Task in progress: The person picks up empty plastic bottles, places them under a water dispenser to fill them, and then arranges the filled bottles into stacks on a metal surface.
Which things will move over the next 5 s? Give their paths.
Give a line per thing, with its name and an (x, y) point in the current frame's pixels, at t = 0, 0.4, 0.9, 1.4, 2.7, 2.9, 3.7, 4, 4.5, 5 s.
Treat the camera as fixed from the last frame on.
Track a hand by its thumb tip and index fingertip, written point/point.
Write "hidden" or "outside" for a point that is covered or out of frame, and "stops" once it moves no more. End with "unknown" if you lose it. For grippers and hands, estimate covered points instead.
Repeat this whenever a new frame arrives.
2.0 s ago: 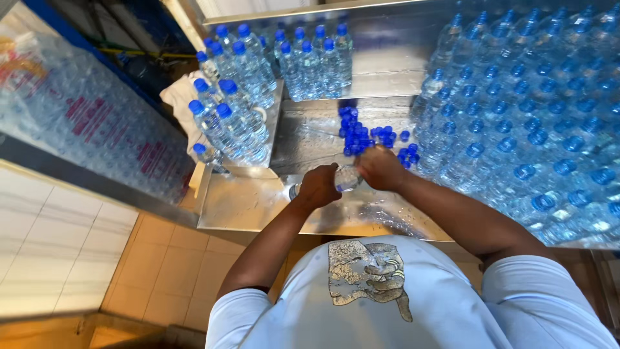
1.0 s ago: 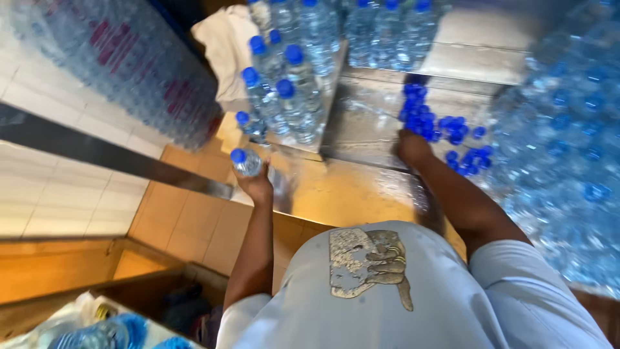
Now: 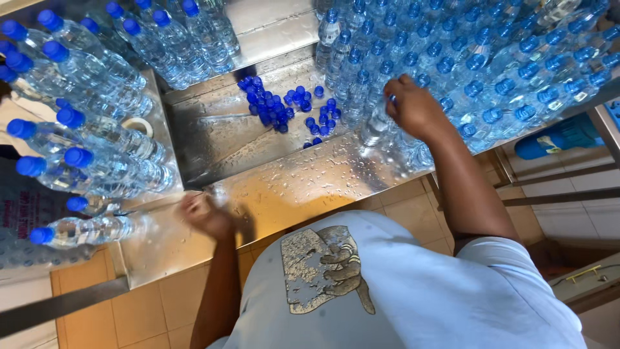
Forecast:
clear water bottle with blue cap: (381, 118) (321, 170) (301, 163) (254, 204) (109, 261) (81, 275) stops
clear water bottle with blue cap: hidden hidden hidden hidden hidden hidden hidden hidden (330, 125) (242, 175)
left hand: (203, 195)/(180, 197) (273, 152)/(302, 158) (262, 162)/(256, 158) (222, 200)/(217, 199) (170, 242)/(131, 242) (159, 225)/(120, 247) (151, 251)/(124, 273) (188, 234)/(173, 241) (253, 163)/(255, 164) (218, 172)/(221, 174)
right hand: (386, 107)/(385, 101) (343, 147)/(340, 139) (326, 97)/(317, 111) (287, 137)/(285, 145) (136, 220)/(170, 217) (81, 272)/(106, 251) (280, 138)/(279, 132) (328, 98)/(331, 91) (336, 106)/(342, 103) (282, 142)/(279, 131)

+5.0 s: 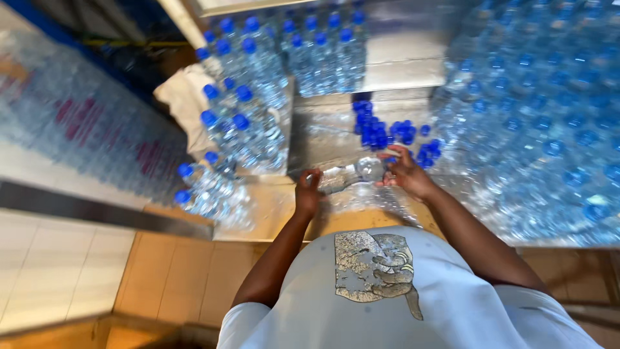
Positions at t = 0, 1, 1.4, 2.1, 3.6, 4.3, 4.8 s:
clear water bottle with blue cap: (351, 174) (226, 234) (227, 219) (201, 229) stops
clear water bottle with blue cap: hidden hidden hidden hidden (306, 190) (274, 213) (233, 189)
left hand: (321, 168)/(321, 171) (252, 244)/(225, 239) (252, 217)/(221, 223) (303, 205)/(290, 200) (274, 191)/(286, 196) (278, 238)/(265, 221) (263, 194)/(241, 194)
right hand: (388, 160)/(387, 151) (252, 196)/(265, 198) (255, 212)/(271, 204) (414, 125)/(415, 126) (339, 153)/(328, 154) (306, 171)/(311, 183) (229, 186)/(221, 164)

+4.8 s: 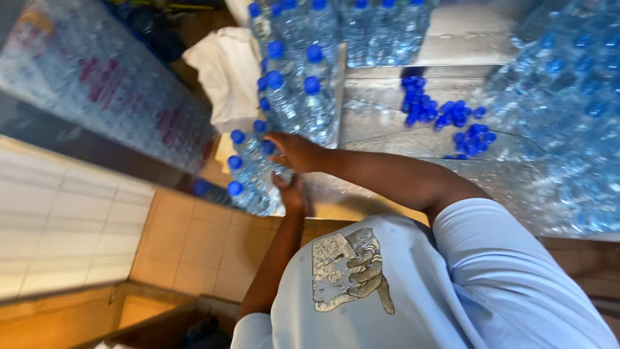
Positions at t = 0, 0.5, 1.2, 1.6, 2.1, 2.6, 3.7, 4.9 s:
clear water bottle with blue cap: hidden hidden (514, 96) (478, 112) (380, 166) (341, 184) (299, 160) (288, 171)
left hand: (298, 171)/(274, 171) (293, 185)/(266, 187) (341, 170)/(339, 166) (350, 170)/(351, 169) (339, 165)/(338, 159) (301, 183)/(308, 191) (302, 185)/(301, 177) (352, 186)/(352, 186)
right hand: (271, 161)/(263, 137) (402, 146)/(397, 136) (531, 62)/(548, 59) (492, 102)/(497, 101) (418, 141)/(406, 148) (369, 157)/(366, 153) (297, 166)/(301, 142) (500, 62)/(508, 54)

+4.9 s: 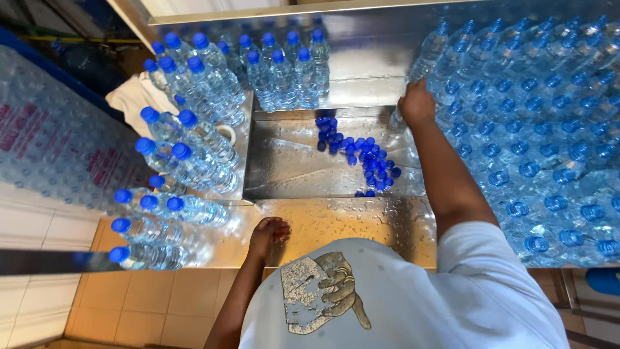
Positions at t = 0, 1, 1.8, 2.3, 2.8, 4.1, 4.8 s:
clear water bottle with blue cap: (401, 112) (271, 215) (228, 236) (237, 213) (218, 214) stops
pile of blue bottle caps: (358, 151) (358, 151) (358, 151) (358, 151) (378, 162) (380, 149) (370, 163)
left hand: (280, 218)/(281, 218) (241, 225)/(243, 221) (254, 243)/(225, 234) (258, 223)/(237, 225) (283, 228)/(272, 240) (282, 218)/(279, 228) (289, 224)/(286, 232)
right hand: (402, 97)/(409, 90) (305, 174)/(296, 172) (239, 210)/(242, 202) (306, 163)/(306, 159) (354, 161)/(348, 159) (353, 143)/(355, 139) (507, 225)/(520, 227)

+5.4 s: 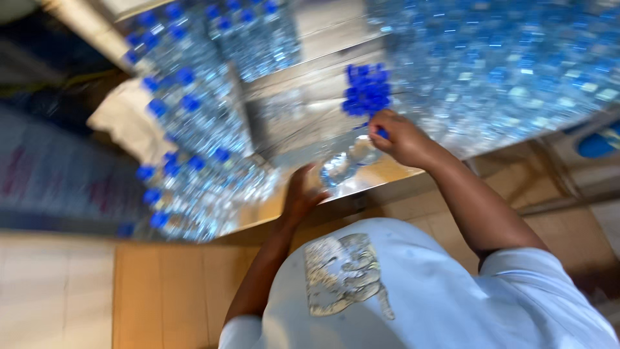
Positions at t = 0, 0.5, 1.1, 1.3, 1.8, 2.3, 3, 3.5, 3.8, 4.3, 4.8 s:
clear water bottle with blue cap: (351, 159) (328, 158) (331, 157) (334, 158) (332, 159) (331, 159) (336, 162) (287, 171) (283, 185) (253, 209) (208, 205)
left hand: (327, 194)/(311, 167) (347, 172)/(325, 155) (351, 165)/(334, 157) (349, 164)/(334, 153) (352, 162)/(327, 151) (353, 159)/(330, 151) (337, 174)/(321, 149) (244, 193)/(260, 185) (246, 206)/(260, 207) (227, 226)/(231, 217) (236, 211)/(236, 206)
right hand: (371, 137)/(373, 132) (313, 145)/(309, 147) (298, 153)/(298, 156) (301, 154)/(301, 157) (299, 152)/(298, 156) (296, 148)/(293, 150) (331, 155)/(323, 151) (315, 140)/(308, 130) (296, 145)/(303, 145) (269, 160)/(287, 166) (191, 200)/(200, 182)

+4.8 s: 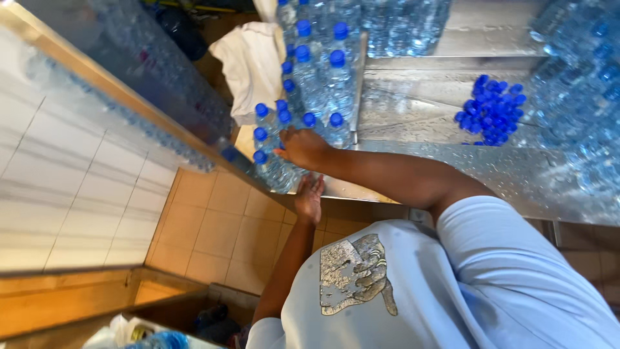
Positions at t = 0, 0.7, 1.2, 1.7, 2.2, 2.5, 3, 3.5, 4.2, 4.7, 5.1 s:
clear water bottle with blue cap: hidden hidden (604, 181) (488, 177) (436, 177) (438, 171) (445, 170) (418, 172) (353, 181) (317, 185) (301, 181)
left hand: (306, 178)/(307, 174) (352, 188)/(345, 183) (424, 168)/(423, 165) (504, 204)/(491, 157) (472, 180)/(446, 159) (476, 182)/(450, 161) (478, 186)/(455, 162) (367, 166)/(394, 168) (330, 191)/(321, 194) (329, 195)/(299, 187) (324, 189)/(290, 190)
right hand: (277, 153)/(289, 139) (442, 138)/(443, 134) outside (522, 162)/(519, 159) (430, 162)/(437, 164) (435, 154)/(444, 159) (460, 167)/(455, 160) (464, 142)/(450, 135) (388, 153)/(379, 161) (317, 178)/(326, 165) (431, 139)/(433, 136)

